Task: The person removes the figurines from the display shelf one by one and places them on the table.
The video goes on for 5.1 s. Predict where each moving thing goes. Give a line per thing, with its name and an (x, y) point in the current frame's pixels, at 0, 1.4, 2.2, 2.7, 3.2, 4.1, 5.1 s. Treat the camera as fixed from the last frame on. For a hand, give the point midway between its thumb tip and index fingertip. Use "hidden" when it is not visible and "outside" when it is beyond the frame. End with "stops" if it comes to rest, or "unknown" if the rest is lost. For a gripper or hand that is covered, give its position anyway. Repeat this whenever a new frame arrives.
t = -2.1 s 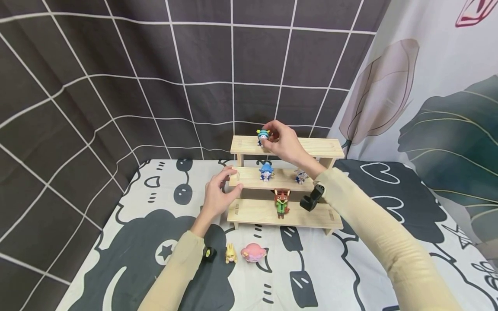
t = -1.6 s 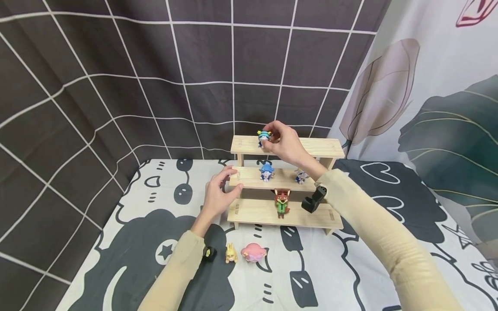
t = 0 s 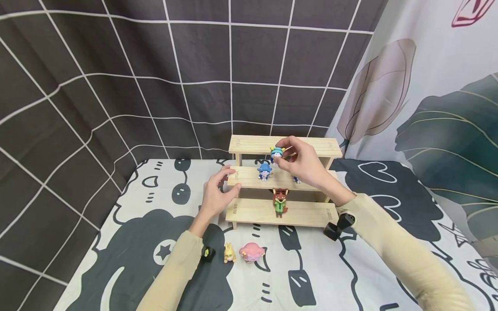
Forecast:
teal-hatted figurine: (277, 154) (282, 188) (282, 205) (282, 218) (279, 232) (277, 249) (275, 252)
right hand: (280, 154) (284, 188) (285, 206) (284, 220) (281, 233) (279, 250) (278, 254)

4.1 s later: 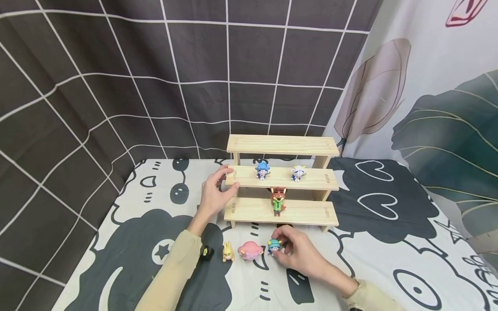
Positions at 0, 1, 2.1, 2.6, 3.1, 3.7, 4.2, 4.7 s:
right hand: (277, 249) (276, 253) (305, 214) (313, 195) (316, 185) (313, 176) (311, 174) (307, 173)

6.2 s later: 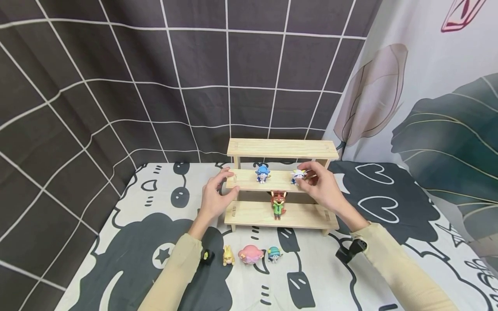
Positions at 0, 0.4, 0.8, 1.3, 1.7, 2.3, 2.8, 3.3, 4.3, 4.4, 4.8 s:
white-headed figurine: (299, 176) (299, 178) (300, 180) (302, 185) (303, 192) (303, 205) (303, 216) (301, 225) (297, 241) (296, 241) (295, 246)
right hand: (303, 176) (304, 177) (305, 180) (307, 186) (306, 192) (308, 206) (307, 217) (304, 226) (299, 243) (299, 245) (299, 249)

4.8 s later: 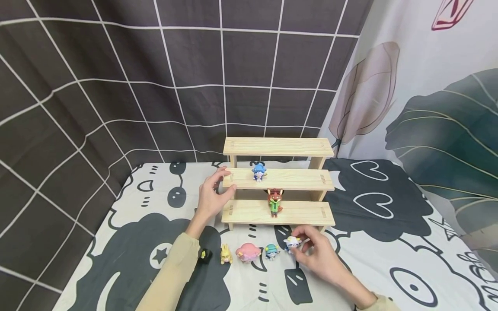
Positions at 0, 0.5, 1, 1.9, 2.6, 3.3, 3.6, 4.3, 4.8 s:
right hand: (295, 246) (294, 250) (293, 252) (295, 252) (305, 237) (300, 217) (296, 205) (286, 189) (280, 178)

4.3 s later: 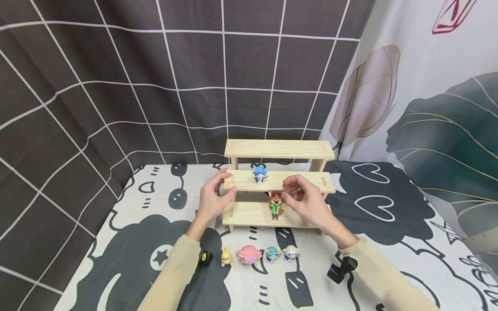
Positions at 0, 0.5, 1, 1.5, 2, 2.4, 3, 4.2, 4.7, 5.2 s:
blue-headed figurine: (260, 175) (260, 175) (260, 175) (260, 175) (260, 174) (260, 174) (261, 174) (276, 180) (282, 188) (290, 196)
right hand: (287, 190) (281, 180) (273, 175) (269, 174) (265, 174) (264, 173) (263, 174) (280, 180) (286, 188) (294, 197)

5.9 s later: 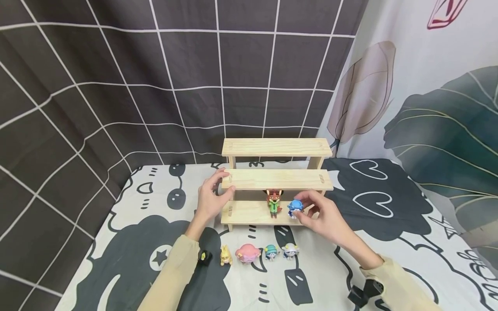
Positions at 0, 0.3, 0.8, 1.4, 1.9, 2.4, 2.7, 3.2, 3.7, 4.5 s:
blue-headed figurine: (296, 209) (300, 213) (306, 223) (310, 234) (311, 241) (312, 245) stops
right hand: (300, 209) (305, 214) (310, 224) (313, 236) (315, 243) (315, 247) (315, 249) (315, 251) (316, 248) (313, 223)

